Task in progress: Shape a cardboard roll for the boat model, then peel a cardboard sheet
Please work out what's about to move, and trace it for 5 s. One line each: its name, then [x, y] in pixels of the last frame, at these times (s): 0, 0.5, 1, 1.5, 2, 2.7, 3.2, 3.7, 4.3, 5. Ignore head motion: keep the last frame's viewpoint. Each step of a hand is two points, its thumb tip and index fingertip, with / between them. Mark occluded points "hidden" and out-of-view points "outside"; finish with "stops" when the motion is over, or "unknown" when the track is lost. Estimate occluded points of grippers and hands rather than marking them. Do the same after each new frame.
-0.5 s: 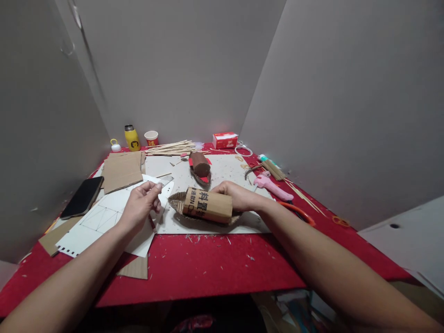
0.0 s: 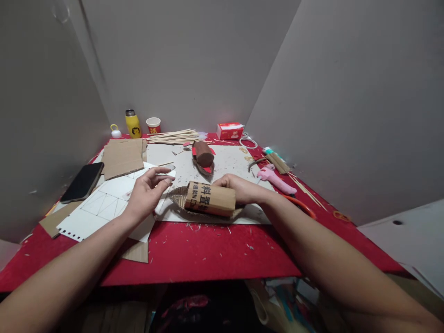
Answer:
cardboard boat with printed rolled canopy: [209, 201] [205, 212] [196, 233] [192, 221] [180, 199] [174, 199] [172, 198] [177, 192] [183, 200] [176, 194]
left hand: [174, 179]/[171, 172] [189, 211]/[195, 194] [198, 230]/[212, 216] [190, 226]/[202, 217] [179, 213]/[175, 207] [176, 202]/[171, 202] [173, 198]/[170, 200] [171, 199]/[175, 174] [176, 204]/[182, 182] [174, 203]/[175, 176]
right hand: [219, 201]/[211, 204] [221, 206]/[205, 209] [216, 220]/[200, 225] [217, 202]/[202, 196] [226, 162]/[216, 175] [228, 166]/[230, 188] [228, 167]/[232, 185] [240, 147]/[232, 162] [246, 142]/[237, 167] [232, 179]/[235, 157]

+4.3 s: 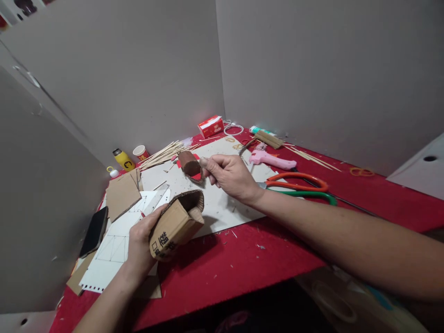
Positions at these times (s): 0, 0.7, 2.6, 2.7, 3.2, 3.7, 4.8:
right hand: [198, 158]/[207, 178] [189, 203]/[184, 181] [189, 230]/[188, 218] [189, 234]/[186, 222] [190, 237]/[189, 232] [190, 237]/[190, 233] [182, 233]/[182, 230]

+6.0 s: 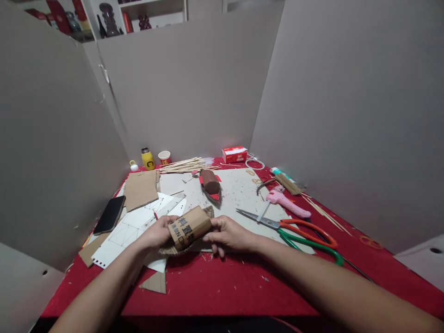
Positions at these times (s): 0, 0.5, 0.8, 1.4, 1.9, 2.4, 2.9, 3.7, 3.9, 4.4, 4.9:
cardboard boat with printed rolled canopy: [190, 229] [193, 229] [194, 226] [167, 202] [173, 207] [174, 209] [175, 210] [176, 211] [178, 212] stops
left hand: [189, 233]/[192, 230] [186, 236]/[191, 231] [183, 234]/[190, 227] [166, 205]/[169, 202] [172, 212]/[173, 211] [174, 212]/[176, 211] [176, 214]/[179, 213] [176, 215]/[179, 214] [176, 217]/[179, 213] [179, 219]/[180, 214] [180, 218]/[181, 214]
right hand: [203, 241]/[199, 239] [203, 241]/[203, 240] [200, 241]/[202, 237] [205, 237]/[199, 208] [205, 232]/[200, 234] [212, 220]/[224, 233] [232, 175]/[226, 173] [209, 209]/[203, 208] [211, 208]/[206, 210] [209, 220]/[205, 218] [202, 220]/[208, 229]

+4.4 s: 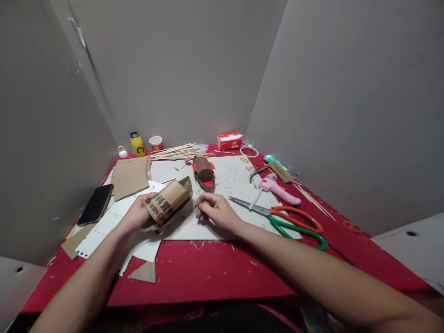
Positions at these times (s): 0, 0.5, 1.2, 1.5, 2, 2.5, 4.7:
cardboard boat with printed rolled canopy: [169, 203] [171, 203] [173, 206] [172, 205] [173, 206] [174, 210] [185, 227]
small brown and red model boat: [203, 171] [203, 171] [203, 171] [203, 171] [200, 171] [200, 167] [202, 180]
left hand: [169, 208]/[171, 203] [170, 207]/[171, 203] [171, 210]/[173, 204] [170, 210]/[173, 203] [170, 211]/[173, 204] [171, 215]/[175, 207] [176, 228]/[186, 221]
right hand: [201, 208]/[197, 207] [193, 208]/[199, 218] [196, 206]/[196, 207] [206, 189]/[208, 187] [210, 187]/[206, 186] [224, 176]/[224, 174] [227, 185]/[226, 181]

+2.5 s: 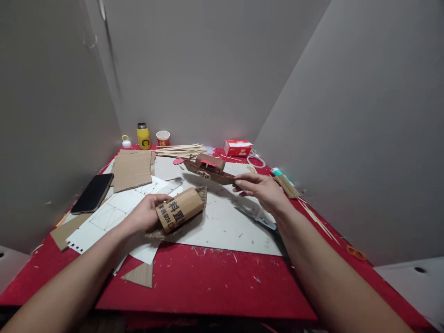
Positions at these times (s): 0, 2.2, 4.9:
cardboard boat with printed rolled canopy: [180, 211] [189, 231] [182, 228]
small brown and red model boat: [210, 168] [211, 183] [215, 175]
left hand: [175, 216]/[181, 208] [180, 231]/[190, 224] [186, 232]/[195, 216]
right hand: [235, 182]/[234, 180] [239, 192]/[238, 188] [217, 211]/[220, 220]

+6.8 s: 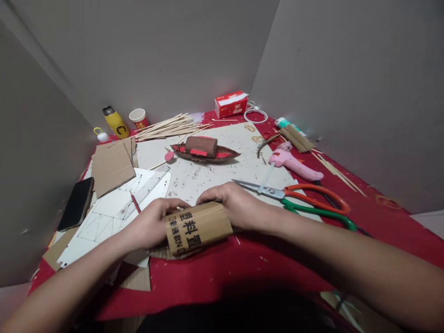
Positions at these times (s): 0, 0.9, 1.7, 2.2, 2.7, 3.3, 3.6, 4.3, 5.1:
cardboard boat with printed rolled canopy: [198, 229] [204, 213] [205, 211] [207, 210] [201, 215] [200, 218] [199, 224] [177, 194] [184, 202]
left hand: [190, 226]/[199, 215] [172, 214]/[188, 207] [176, 209]/[180, 211] [178, 212]/[191, 209] [179, 209]/[186, 206] [174, 202]/[187, 192] [180, 216]/[190, 215] [172, 202]/[170, 202] [176, 207]/[181, 208]
right hand: [208, 213]/[199, 218] [211, 209]/[204, 208] [212, 210]/[205, 203] [212, 206]/[205, 205] [206, 196]/[197, 195] [208, 197]/[196, 193] [207, 205]/[204, 207] [210, 181]/[206, 180] [209, 212]/[210, 217]

